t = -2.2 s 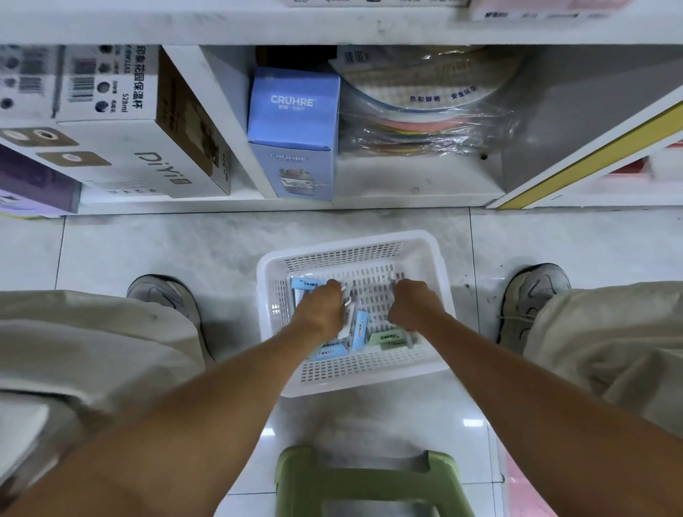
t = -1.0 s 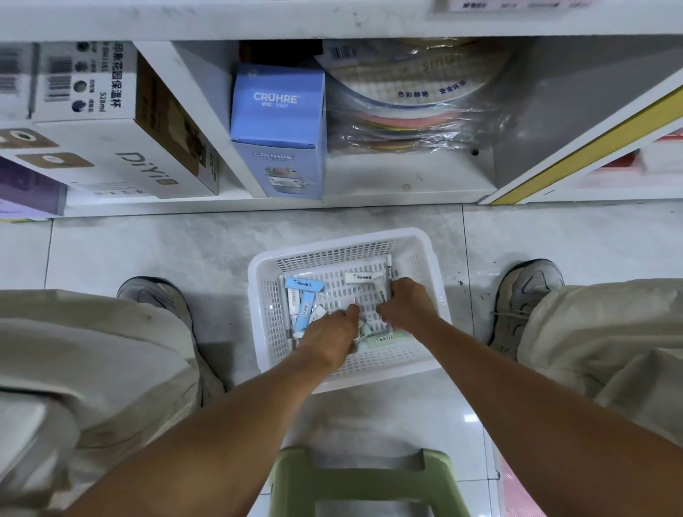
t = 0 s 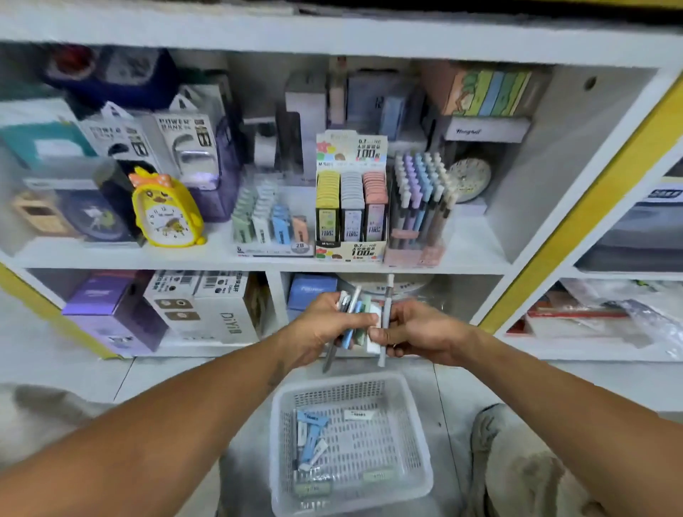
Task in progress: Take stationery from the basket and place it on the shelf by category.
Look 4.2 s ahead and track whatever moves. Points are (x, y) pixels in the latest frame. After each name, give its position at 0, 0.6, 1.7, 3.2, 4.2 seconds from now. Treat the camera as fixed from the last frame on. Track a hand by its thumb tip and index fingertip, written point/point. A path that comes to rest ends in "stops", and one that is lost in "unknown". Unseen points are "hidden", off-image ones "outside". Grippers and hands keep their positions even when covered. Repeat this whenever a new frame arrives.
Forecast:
grey pen with white cap: (385, 320) (447, 172) (436, 214) hidden hidden
white pencil lead case: (374, 326) (370, 211) (384, 208) (274, 156) (271, 185)
green pencil lead case: hidden (357, 199) (370, 206) (219, 153) (222, 167)
blue pencil lead case: (349, 333) (342, 207) (359, 205) (201, 159) (208, 174)
flat grey pencil lead box: (332, 343) (325, 236) (344, 234) (195, 190) (203, 204)
left hand: (376, 324)/(371, 316) (370, 201)/(359, 195) (386, 198)/(362, 194) (228, 133)/(223, 142) (230, 150)/(223, 162)
right hand: (370, 342)/(366, 337) (426, 193)/(463, 99) (430, 196)/(433, 199) (284, 139)/(276, 136) (276, 171)/(267, 173)

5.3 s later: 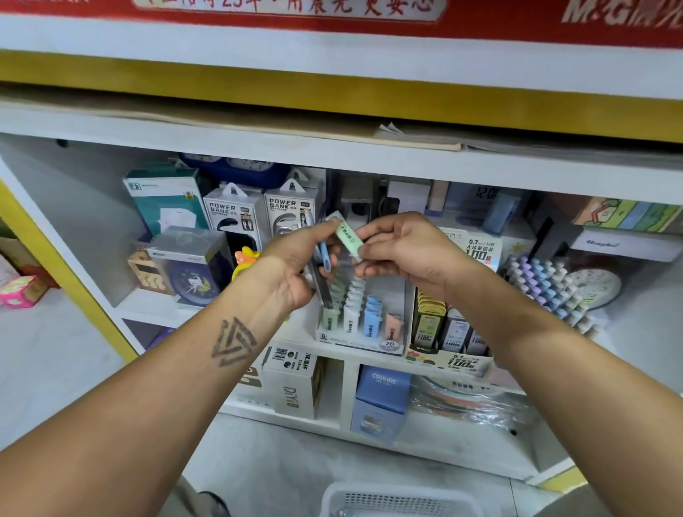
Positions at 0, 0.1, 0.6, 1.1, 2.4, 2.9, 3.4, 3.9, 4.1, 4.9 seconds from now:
green pencil lead case: (349, 239) (345, 234) (346, 245) (344, 266) hidden hidden hidden hidden hidden hidden
blue pencil lead case: (324, 256) (313, 253) (306, 260) (296, 259) (338, 255) (383, 270) (398, 264) (377, 288) (377, 290) hidden
white pencil lead case: hidden hidden hidden hidden hidden (340, 246) (336, 264) (330, 260) (327, 260) (345, 254)
flat grey pencil lead box: (321, 285) (310, 281) (302, 291) (291, 291) (318, 292) (329, 286) (324, 297) (317, 293) (311, 293) (317, 299)
left hand: (342, 225)/(341, 236) (329, 227)/(330, 238) (312, 239)/(315, 249) (303, 239)/(303, 244) (345, 233)/(351, 246) (368, 251)/(357, 247) (354, 250)/(354, 264) (337, 257)/(346, 261) (332, 257)/(342, 260) (350, 251)/(355, 260)
right hand: (361, 256)/(354, 244) (364, 252)/(357, 240) (360, 237)/(356, 230) (350, 259)/(344, 258) (347, 249)/(345, 233) (373, 255)/(371, 236) (398, 254)/(395, 247) (389, 276)/(382, 279) (385, 278)/(378, 281) (382, 268)/(362, 260)

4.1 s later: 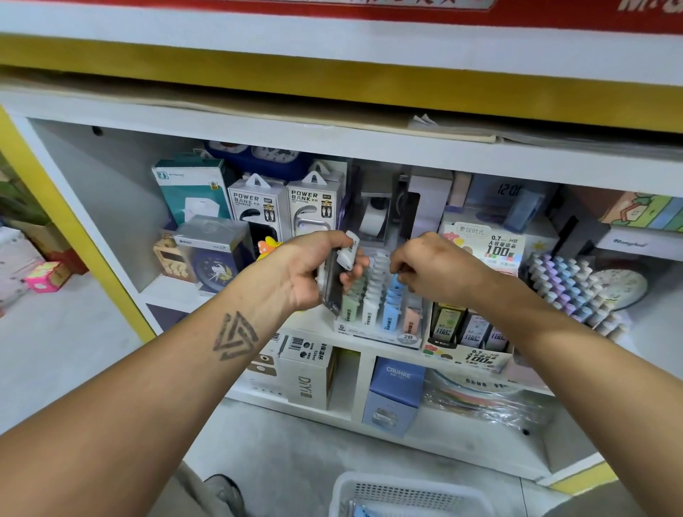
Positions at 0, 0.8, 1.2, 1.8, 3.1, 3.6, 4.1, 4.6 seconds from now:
white pencil lead case: (348, 252) (367, 246) (382, 247) (370, 235) (383, 247) hidden hidden hidden
flat grey pencil lead box: (332, 284) (338, 289) (334, 283) (317, 280) (344, 279) (346, 273) (393, 258) (508, 296)
white pencil lead case: hidden hidden hidden hidden hidden hidden (360, 263) (430, 281)
left hand: (353, 248)/(362, 252) (372, 243)/(376, 252) (375, 238)/(376, 248) (351, 250)/(346, 241) (345, 260)/(350, 257) (349, 258)/(357, 257) (392, 244)/(397, 241) (440, 263)/(448, 260)
right hand: (404, 272)/(397, 275) (402, 261)/(382, 253) (384, 244)/(368, 237) (392, 232)/(383, 227) (408, 240)/(392, 237) (400, 254)/(385, 247) (398, 224)/(402, 226) (528, 285)/(516, 270)

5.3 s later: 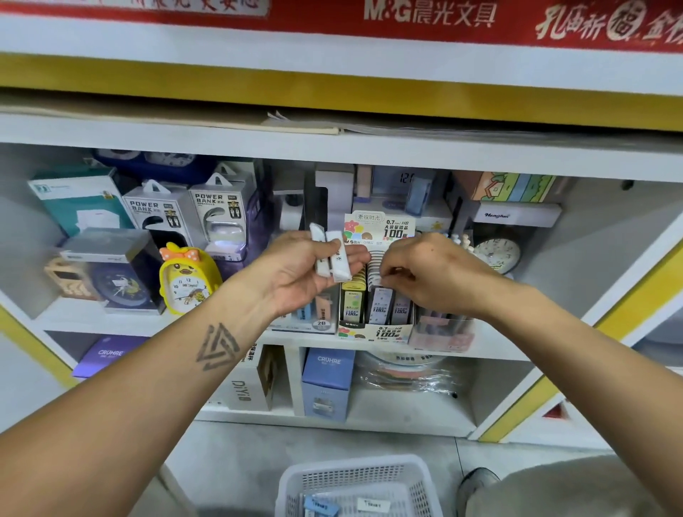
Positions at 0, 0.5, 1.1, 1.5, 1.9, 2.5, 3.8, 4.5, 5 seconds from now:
white pencil lead case: (338, 257) (341, 259) (320, 236) (290, 241) (287, 239) (321, 266) hidden hidden hidden
white pencil lead case: (320, 249) (316, 252) (260, 252) (243, 246) (241, 251) (263, 257) (295, 259) (313, 280) hidden
left hand: (342, 252)/(349, 247) (340, 254)/(344, 244) (273, 229)/(285, 236) (243, 246)/(249, 237) (239, 245)/(246, 245) (264, 255)/(268, 252) (286, 265)/(300, 251) (291, 299)/(313, 281) (286, 298)/(313, 281)
right hand: (382, 282)/(383, 281) (379, 293)/(377, 293) (337, 239)/(328, 228) (306, 240)/(300, 231) (302, 240)/(294, 231) (321, 242)/(322, 245) (313, 249)/(302, 241) (324, 276)/(313, 276) (331, 277)/(321, 279)

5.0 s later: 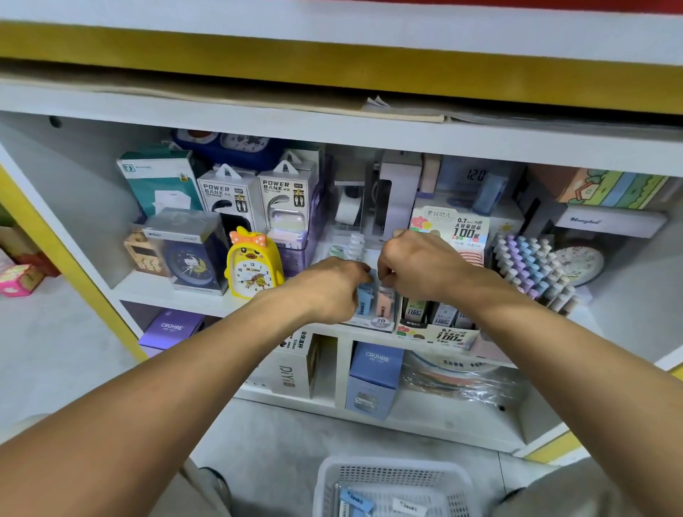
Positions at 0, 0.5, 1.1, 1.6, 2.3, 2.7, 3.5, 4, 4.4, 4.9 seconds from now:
blue pencil lead case: (357, 500) (357, 500) (357, 500) (357, 500) (357, 500) (357, 500) (395, 507) outside outside outside
blue pencil lead case: hidden outside outside outside outside outside outside outside outside (375, 495)
bunch of lead cases and a pen: hidden hidden hidden hidden hidden (364, 509) (359, 501) (394, 502) (362, 515) (351, 506)
left hand: (349, 291)/(374, 275) (359, 391)/(367, 394) outside outside outside/(369, 509) outside/(369, 515) outside/(362, 507) outside/(379, 499) outside outside
right hand: (394, 273)/(385, 274) (409, 383)/(391, 391) outside outside outside/(405, 516) outside (407, 507)/(397, 496) outside outside outside

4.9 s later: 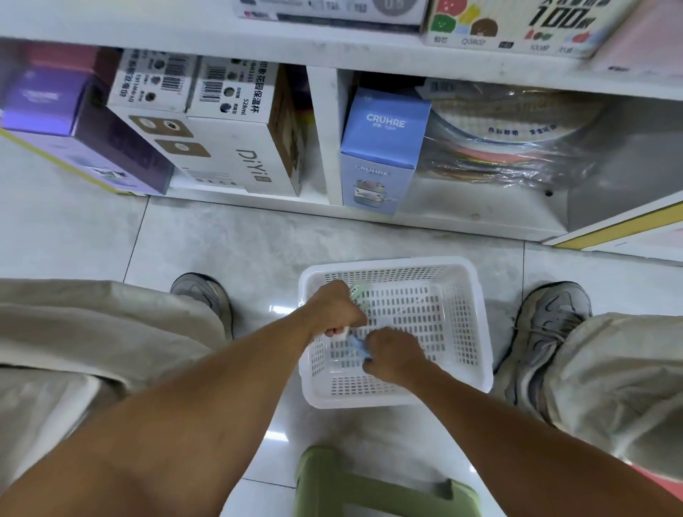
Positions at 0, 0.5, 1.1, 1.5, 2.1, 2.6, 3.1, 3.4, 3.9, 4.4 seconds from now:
blue pencil lead case: (357, 344) (494, 337) hidden hidden hidden hidden hidden hidden hidden hidden
blue pencil lead case: (391, 291) (403, 259) hidden hidden hidden hidden outside hidden hidden hidden
bunch of lead cases and a pen: (353, 300) (355, 189) hidden hidden hidden outside outside outside outside outside
left hand: (356, 326)/(352, 321) (367, 227)/(361, 223) unknown
right hand: (364, 358)/(370, 350) (406, 275)/(412, 280) unknown

